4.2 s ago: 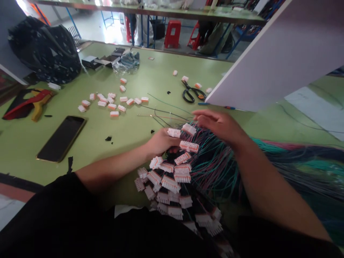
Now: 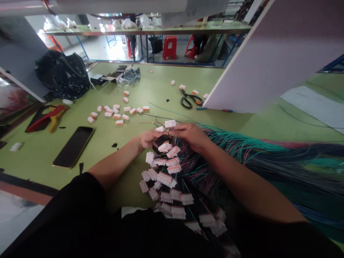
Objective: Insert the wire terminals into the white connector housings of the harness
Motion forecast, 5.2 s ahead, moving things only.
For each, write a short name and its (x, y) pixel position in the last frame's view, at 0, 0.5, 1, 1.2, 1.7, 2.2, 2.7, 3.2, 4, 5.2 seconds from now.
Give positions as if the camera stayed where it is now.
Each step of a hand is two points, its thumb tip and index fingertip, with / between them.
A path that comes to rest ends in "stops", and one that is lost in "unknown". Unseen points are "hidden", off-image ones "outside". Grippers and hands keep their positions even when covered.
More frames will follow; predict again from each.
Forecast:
black electrical tape roll: (162, 142) (162, 138) (159, 138) (168, 133) (176, 132) (178, 130) (182, 128) (182, 121) (188, 123) hidden
left hand: (166, 136)/(169, 136) (169, 133)/(166, 137) (167, 130)/(168, 134) (168, 131)/(168, 132) (172, 131)/(169, 133) (168, 136)/(166, 139) (167, 134)/(166, 137) (171, 141)/(171, 139) (176, 139)/(174, 136) (170, 140)/(168, 136)
right hand: (167, 132)/(167, 131) (166, 132)/(168, 128) (158, 148)/(156, 131) (171, 131)/(170, 127) (175, 134)/(174, 132) (170, 136)/(171, 137) (173, 135)/(172, 141) (169, 124)/(174, 123) (173, 127)/(177, 129) (182, 133)/(173, 125)

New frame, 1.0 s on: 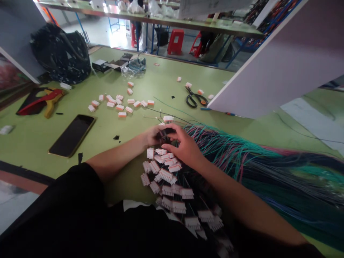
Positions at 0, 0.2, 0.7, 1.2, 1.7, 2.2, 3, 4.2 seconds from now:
black electrical tape roll: (165, 135) (177, 131) (181, 131) (185, 129) (190, 127) (190, 120) (196, 123) hidden
left hand: (172, 127)/(173, 131) (173, 128)/(174, 130) (178, 129)/(175, 130) (173, 134)/(171, 136) (171, 132)/(170, 134) (176, 139)/(176, 137) (181, 137)/(180, 134) (174, 138)/(173, 134)
right hand: (163, 145)/(163, 127) (181, 129)/(178, 125) (180, 132)/(178, 130) (175, 134)/(175, 135) (180, 133)/(178, 139) (177, 122)/(182, 121) (182, 125)/(183, 127) (189, 132)/(179, 122)

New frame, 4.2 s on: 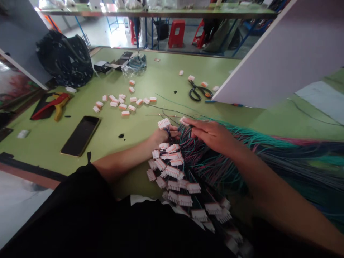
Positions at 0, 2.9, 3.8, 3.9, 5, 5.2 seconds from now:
black electrical tape roll: hidden (187, 131) hidden hidden (216, 120) (216, 120)
left hand: (178, 133)/(177, 130) (189, 132)/(182, 132) (178, 130)/(177, 130) (174, 129)/(171, 130) (159, 154)/(163, 158) (162, 157)/(167, 158)
right hand: (193, 126)/(182, 118) (183, 133)/(182, 128) (212, 111)/(209, 109) (211, 115)/(213, 103) (192, 154)/(185, 151) (203, 166)/(194, 170)

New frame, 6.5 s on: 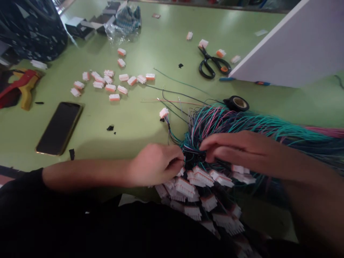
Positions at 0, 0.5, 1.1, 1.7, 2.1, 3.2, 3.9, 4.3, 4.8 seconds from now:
wire harness bundle with white connectors: (198, 162) (198, 159) (199, 156) (211, 155) (218, 150) (199, 171) (199, 181) (199, 174) (199, 169)
left hand: (178, 160)/(178, 165) (182, 132)/(184, 138) (177, 131)/(182, 130) (203, 174)/(203, 165) (212, 179)/(205, 167) (174, 154)/(183, 151) (177, 158)/(177, 156) (178, 147)/(171, 148) (173, 131)/(171, 140)
right hand: (210, 151)/(196, 154) (207, 145)/(201, 145) (209, 146)/(198, 143) (181, 89)/(180, 95) (186, 106)/(189, 108) (192, 151)/(180, 154) (186, 170)/(170, 151) (173, 154)/(180, 153) (178, 155)/(184, 154)

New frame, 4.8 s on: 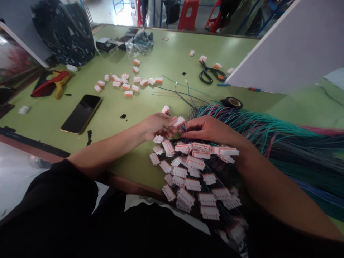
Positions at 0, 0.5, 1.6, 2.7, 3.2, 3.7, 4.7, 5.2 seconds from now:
left hand: (178, 119)/(176, 125) (181, 116)/(174, 125) (174, 130)/(170, 130) (178, 127)/(169, 139) (177, 120)/(175, 135) (181, 111)/(180, 134) (192, 116)/(178, 127) (174, 144)/(163, 141)

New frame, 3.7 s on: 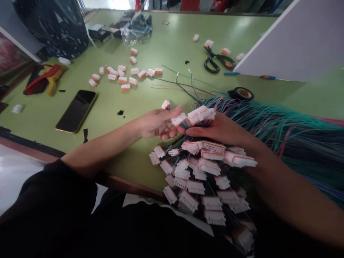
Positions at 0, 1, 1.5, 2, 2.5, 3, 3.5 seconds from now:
left hand: (183, 106)/(182, 132) (196, 111)/(180, 124) (175, 142)/(163, 140) (171, 140)/(159, 144) (167, 127)/(166, 138) (166, 119)/(178, 121) (169, 118)/(177, 121)
right hand: (184, 132)/(184, 130) (192, 131)/(192, 132) (202, 139)/(208, 138) (204, 139)/(208, 136) (201, 141)/(184, 129) (201, 139)/(187, 130) (199, 138)/(192, 131)

